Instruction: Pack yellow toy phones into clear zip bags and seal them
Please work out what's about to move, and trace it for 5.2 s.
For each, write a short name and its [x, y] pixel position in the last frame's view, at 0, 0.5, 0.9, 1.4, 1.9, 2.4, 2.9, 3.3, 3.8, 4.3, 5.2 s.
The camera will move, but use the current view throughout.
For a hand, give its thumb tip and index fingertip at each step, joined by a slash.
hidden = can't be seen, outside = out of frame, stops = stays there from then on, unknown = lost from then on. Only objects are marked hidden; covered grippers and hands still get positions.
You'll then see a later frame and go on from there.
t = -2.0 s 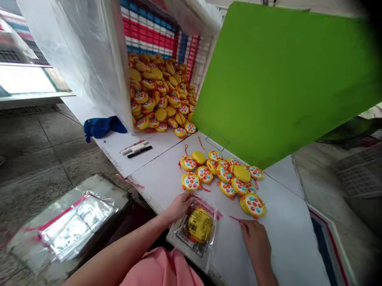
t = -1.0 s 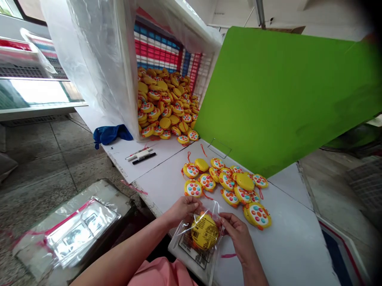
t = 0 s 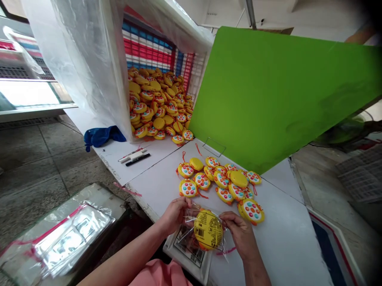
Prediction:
yellow toy phone in clear bag: [208, 229] [210, 231] [227, 242] [359, 280] hidden hidden hidden hidden hidden hidden hidden
yellow toy phone: [251, 211] [251, 211] [251, 211] [251, 211] [257, 215] [231, 224] [211, 213] [210, 218] [206, 223] [205, 235] [205, 234]
clear plastic bag: hidden [204, 241] [204, 241] [204, 241] [206, 236] [209, 233] [207, 230] [206, 231] [199, 226] [205, 226] [214, 222]
left hand: [192, 204]/[190, 205] [202, 204]/[201, 195] [206, 212]/[205, 202] [203, 224]/[202, 219] [207, 224]/[204, 217] [209, 224]/[210, 216] [211, 224]/[208, 222] [210, 221]/[208, 219] [210, 219]/[208, 214] [203, 208]/[204, 201] [204, 211]/[201, 214]
right hand: [225, 219]/[223, 220] [233, 216]/[220, 215] [248, 234]/[239, 235] [252, 213]/[269, 204] [271, 216]/[265, 205] [239, 221]/[233, 209] [216, 208]/[214, 200] [224, 212]/[219, 208] [219, 218]/[221, 206] [223, 213]/[226, 205] [223, 219]/[216, 216]

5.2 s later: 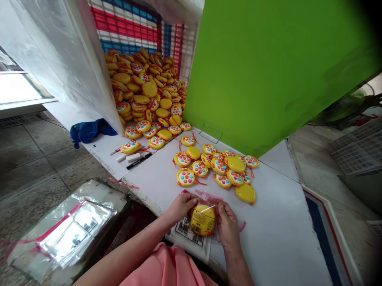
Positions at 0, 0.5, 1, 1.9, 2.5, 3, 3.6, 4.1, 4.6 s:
yellow toy phone: [203, 219] [201, 216] [204, 219] [202, 218] [203, 220] [204, 218] [206, 218] [275, 207] hidden
clear plastic bag: [203, 218] [202, 214] [202, 219] [202, 218] [203, 218] [204, 219] [205, 218] [275, 207] hidden
pink peel-off strip: [209, 196] [209, 192] [202, 192] [259, 236] [241, 257] stops
left hand: [200, 198]/[198, 201] [197, 191]/[197, 194] [204, 196]/[206, 192] [196, 194]/[196, 193] [198, 197]/[199, 202] [196, 194]/[198, 191] [199, 197]/[188, 200] [196, 212]/[199, 206] [199, 212]/[198, 207]
right hand: [220, 204]/[213, 201] [223, 202]/[219, 199] [210, 196]/[211, 184] [263, 226]/[261, 222] [218, 204]/[216, 199] [225, 206]/[223, 198] [233, 204]/[223, 201] [296, 220]/[289, 216] [242, 191]/[254, 187]

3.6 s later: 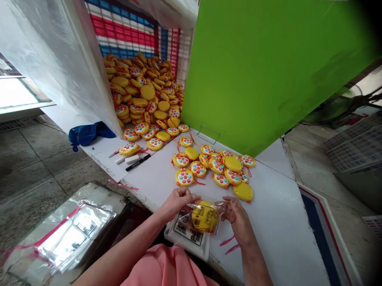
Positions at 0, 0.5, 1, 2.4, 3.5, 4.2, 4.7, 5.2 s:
yellow toy phone: [205, 216] [272, 204] hidden hidden hidden hidden hidden hidden
clear plastic bag: [204, 216] [272, 204] hidden hidden hidden hidden hidden hidden
yellow toy phone: [243, 191] [243, 191] [242, 190] [212, 207] [196, 204] [199, 213] [191, 218] [195, 215]
clear plastic bag: hidden [194, 225] [194, 225] [193, 221] [194, 223] [199, 217] [193, 216] [195, 215]
pink peel-off strip: hidden [200, 200] [200, 200] hidden hidden hidden [200, 192] [200, 189]
left hand: [198, 196]/[187, 199] [195, 212]/[198, 205] [199, 212]/[197, 206] [198, 206]/[202, 198] [199, 208]/[200, 206] [206, 204]/[204, 203] [190, 189]/[189, 182] [197, 191]/[199, 192]
right hand: [231, 202]/[222, 200] [292, 216]/[286, 213] [240, 190]/[252, 186] [223, 205]/[219, 191] [211, 197]/[210, 192] [215, 197]/[216, 188] [216, 198]/[219, 188] [205, 195]/[203, 183]

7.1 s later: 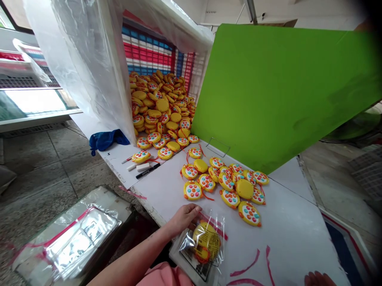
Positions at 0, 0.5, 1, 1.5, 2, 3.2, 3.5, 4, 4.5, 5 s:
yellow toy phone: [205, 241] [205, 241] [205, 242] [205, 240] [207, 237] [224, 233] [367, 242] hidden hidden hidden
clear plastic bag: [204, 241] [204, 241] [204, 242] [204, 240] [206, 237] [224, 233] [367, 242] hidden hidden hidden
yellow toy phone: [249, 213] [249, 213] [249, 213] [249, 213] [249, 213] [249, 213] [249, 213] [244, 214] [237, 230] [217, 220]
left hand: [201, 206]/[202, 212] [202, 207]/[203, 213] [205, 215]/[203, 217] [203, 215]/[202, 218] [200, 212]/[204, 210] [203, 216]/[199, 223] [208, 238]/[207, 232] [211, 234]/[207, 228] [213, 234]/[212, 208] [212, 231]/[210, 231]

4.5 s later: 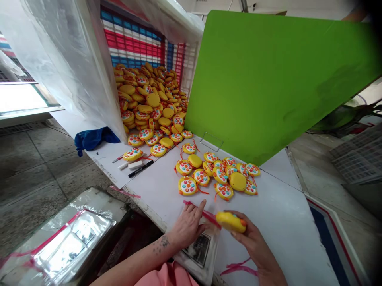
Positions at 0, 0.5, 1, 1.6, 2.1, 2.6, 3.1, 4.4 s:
yellow toy phone: [230, 222] [211, 213] [204, 221] [204, 225] [200, 237] [198, 240] [197, 232] [200, 236]
clear plastic bag: [199, 240] [198, 241] [199, 243] [198, 241] [202, 239] [201, 238] [198, 231] [199, 240]
left hand: [208, 227]/[206, 202] [206, 224]/[205, 224] [204, 221]/[205, 219] [206, 222]/[206, 221] [207, 217]/[206, 218] [203, 209]/[201, 202] [198, 204]/[196, 208] [205, 211]/[209, 214]
right hand: [233, 227]/[232, 211] [215, 210]/[213, 198] [219, 209]/[216, 206] [215, 216]/[213, 204] [220, 211]/[218, 201] [224, 211]/[223, 202] [223, 213]/[225, 202] [208, 207]/[202, 197]

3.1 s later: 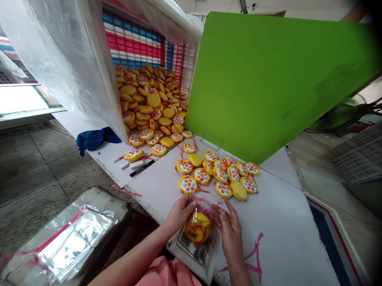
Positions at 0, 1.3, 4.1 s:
left hand: [199, 201]/[197, 206] [206, 208]/[209, 212] [195, 212]/[197, 206]
right hand: [223, 210]/[226, 200] [208, 204]/[203, 195] [213, 218]/[214, 216]

